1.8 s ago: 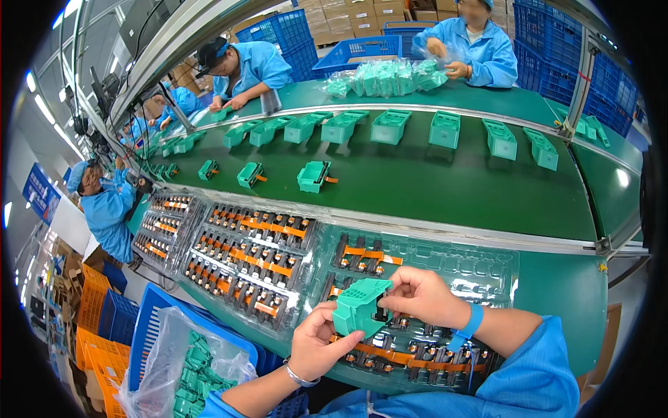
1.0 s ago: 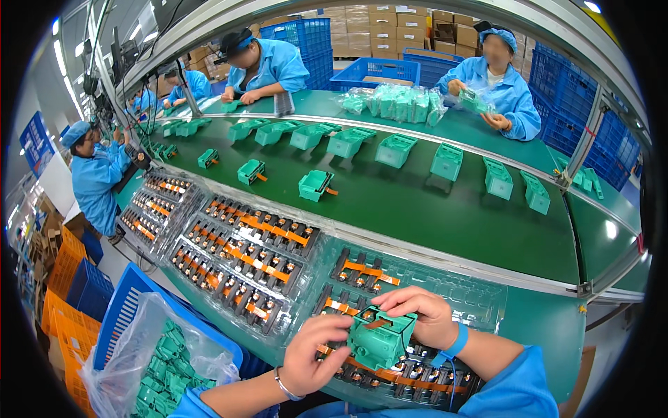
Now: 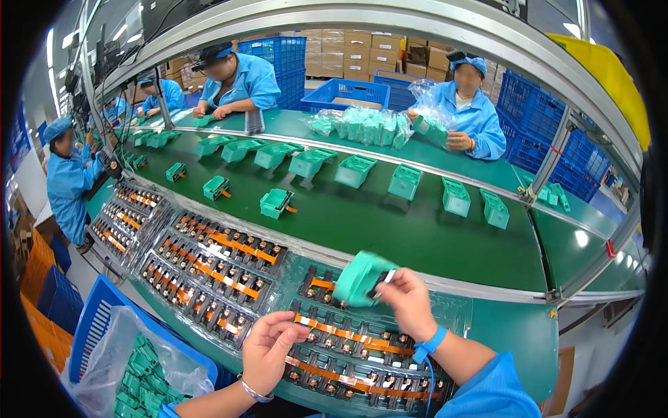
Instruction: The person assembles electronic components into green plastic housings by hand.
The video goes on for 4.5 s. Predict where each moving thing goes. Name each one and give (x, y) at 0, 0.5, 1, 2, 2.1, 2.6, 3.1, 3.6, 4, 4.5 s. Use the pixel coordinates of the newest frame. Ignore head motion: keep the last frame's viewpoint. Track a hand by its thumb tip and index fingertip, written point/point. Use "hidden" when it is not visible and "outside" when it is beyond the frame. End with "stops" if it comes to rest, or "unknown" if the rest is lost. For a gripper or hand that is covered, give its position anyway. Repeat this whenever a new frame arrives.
green plastic housing: (362, 279) (378, 237) (346, 226) stops
black component with orange ribbon: (383, 281) (393, 238) (359, 226) stops
green plastic housing: hidden hidden hidden hidden hidden hidden hidden (264, 310) (301, 306) (313, 316)
black component with orange ribbon: (340, 291) (340, 291) (340, 291) (371, 289) (375, 270) (371, 264) (370, 267) (367, 269) (358, 292) (346, 301)
left hand: (293, 331)/(289, 315) (296, 326)/(293, 312) (285, 312)/(287, 306) (148, 343)/(137, 329) (131, 377)/(123, 370) (127, 414)/(111, 404) unknown
right hand: (380, 289)/(384, 284) (395, 232)/(400, 235) (388, 239)/(388, 233) (370, 268)/(372, 270) (380, 255)/(378, 255) (377, 265)/(372, 260) (373, 268)/(368, 265) (368, 272)/(365, 266) (359, 304)/(357, 289) (350, 313)/(350, 301)

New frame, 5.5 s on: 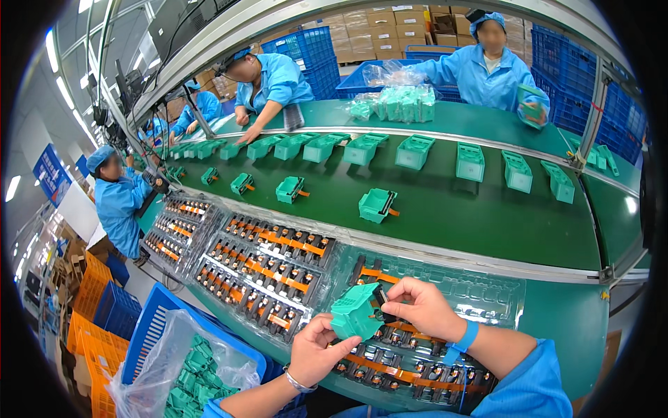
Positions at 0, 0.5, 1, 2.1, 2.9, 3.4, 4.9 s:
green plastic housing: (356, 311) (363, 317) (384, 324) (383, 304) (443, 211) (399, 220) (399, 220)
black component with orange ribbon: (382, 301) (383, 308) hidden hidden (459, 209) (431, 215) (431, 215)
black component with orange ribbon: (375, 272) (375, 272) (375, 272) (375, 272) (375, 272) (382, 276) (425, 251)
left hand: (355, 341)/(344, 327) (359, 346)/(345, 331) (351, 346)/(337, 328) (320, 314)/(328, 309) (323, 312)/(325, 301) (239, 313)/(239, 299) (173, 315)/(175, 310)
right hand: (385, 309)/(388, 301) (383, 316)/(388, 308) (392, 308)/(391, 299) (406, 295)/(405, 285) (464, 228)/(463, 215) (385, 303)/(380, 282) (428, 266)/(425, 261)

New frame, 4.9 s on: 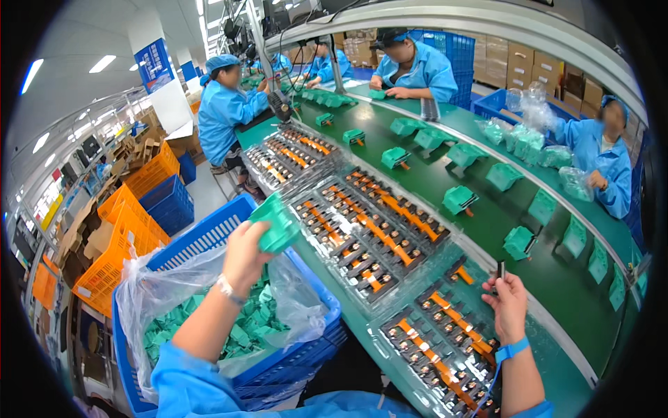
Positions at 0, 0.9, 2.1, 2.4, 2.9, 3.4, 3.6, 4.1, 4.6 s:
green plastic housing: (274, 225) (455, 291) (464, 309) (484, 331) (468, 339) (513, 271) (506, 265) (529, 265) (523, 243)
black component with orange ribbon: (500, 274) (492, 289) (477, 308) (473, 313) (467, 321) (525, 275) (519, 269) (542, 269) (535, 248)
left hand: (269, 231)/(271, 227) (431, 314)/(421, 296) (440, 335)/(434, 312) (439, 326)/(446, 301) (441, 337)/(450, 328) (378, 238)/(382, 233) (436, 308)/(442, 296) (418, 292)/(423, 281) (412, 279)/(413, 268)
right hand: (499, 286)/(498, 281) (481, 307)/(484, 296) (459, 322)/(466, 316) (474, 322)/(474, 316) (470, 335)/(465, 331) (518, 285)/(517, 284) (515, 281)/(513, 280) (538, 269)/(539, 271) (476, 272)/(482, 257)

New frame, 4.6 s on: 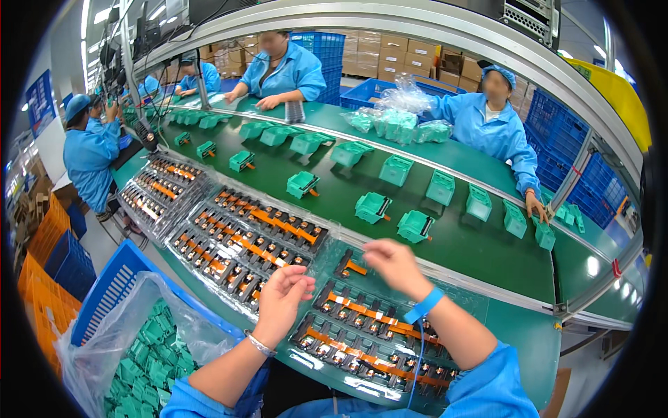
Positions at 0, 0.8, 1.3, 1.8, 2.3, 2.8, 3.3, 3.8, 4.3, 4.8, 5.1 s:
green plastic housing: hidden hidden (159, 369) (148, 318) (342, 304) (356, 307) (352, 302) (345, 291) (359, 302) (364, 309) (368, 316)
black component with orange ribbon: (344, 263) (396, 221) (366, 282) (377, 285) (399, 276) (393, 280) (394, 282) (399, 282) (391, 289) (392, 298) (396, 307)
left hand: (304, 281)/(302, 271) (191, 387)/(173, 371) (161, 380)/(150, 364) (139, 338)/(137, 319) (334, 318)/(340, 299) (345, 318)/(354, 295) (342, 312)/(340, 303) (346, 310)/(336, 297) (361, 322)/(350, 306) (367, 328)/(357, 311) (372, 337)/(364, 317)
right hand: (370, 257)/(372, 241) (405, 214)/(401, 217) (376, 289)/(366, 286) (382, 284)/(373, 287) (398, 278)/(390, 276) (381, 294)/(381, 280) (386, 292)/(385, 280) (399, 296)/(400, 283) (391, 302)/(392, 293) (391, 307)/(395, 302) (392, 314)/(397, 306)

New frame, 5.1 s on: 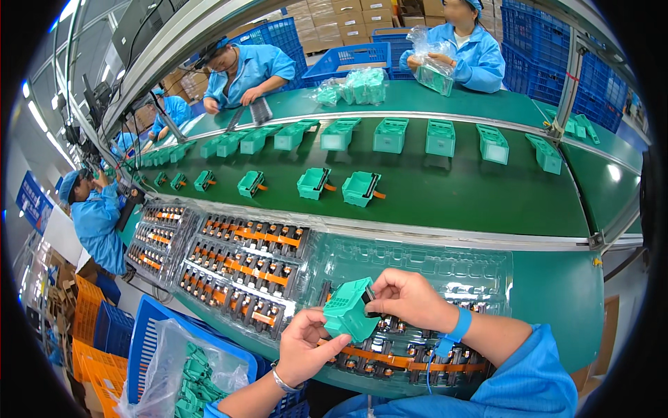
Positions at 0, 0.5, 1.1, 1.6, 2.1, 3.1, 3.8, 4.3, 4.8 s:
green plastic housing: (351, 310) (369, 334) (371, 351) (414, 222) (396, 199) (361, 196) stops
black component with orange ribbon: (369, 299) (361, 306) (367, 320) (435, 222) (413, 197) (376, 194) stops
green plastic housing: hidden hidden hidden hidden hidden hidden (224, 370) (226, 367) (185, 373)
black component with orange ribbon: hidden hidden hidden (481, 320) (481, 320) (495, 314) (450, 263) (456, 265) (457, 266)
left hand: (344, 339)/(329, 319) (334, 327)/(329, 301) (352, 327)/(356, 319) (313, 301)/(319, 293) (294, 296)/(299, 291) (177, 334)/(175, 324) (236, 382)/(222, 373) (247, 384)/(235, 371) (188, 390)/(175, 374)
right hand: (369, 306)/(374, 296) (383, 319)/(379, 310) (388, 334)/(384, 325) (437, 223)/(440, 224) (413, 197)/(420, 195) (506, 312)/(502, 306) (457, 262)/(456, 262) (458, 263)/(460, 265) (457, 271)/(461, 271)

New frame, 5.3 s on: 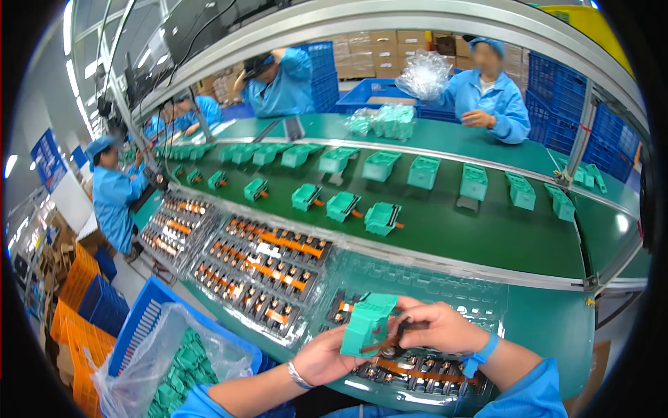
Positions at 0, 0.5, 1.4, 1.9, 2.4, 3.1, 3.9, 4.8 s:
green plastic housing: (368, 324) (378, 309) (375, 307) (379, 310) (382, 316) (403, 310) (435, 234) (414, 214)
black component with orange ribbon: (401, 332) (392, 304) (405, 293) (399, 298) (399, 310) (414, 300) (454, 236) (427, 215)
left hand: (353, 327)/(378, 321) (364, 335)/(360, 313) (363, 331)/(356, 318) (365, 334)/(360, 318) (369, 340)/(364, 323) (375, 346)/(371, 317) (350, 320)/(348, 308) (343, 310)/(343, 301)
right hand: (399, 344)/(394, 337) (389, 313)/(386, 306) (404, 309)/(405, 291) (400, 311)/(400, 297) (396, 320)/(396, 304) (415, 318)/(418, 316) (452, 234)/(456, 232) (469, 326)/(461, 321)

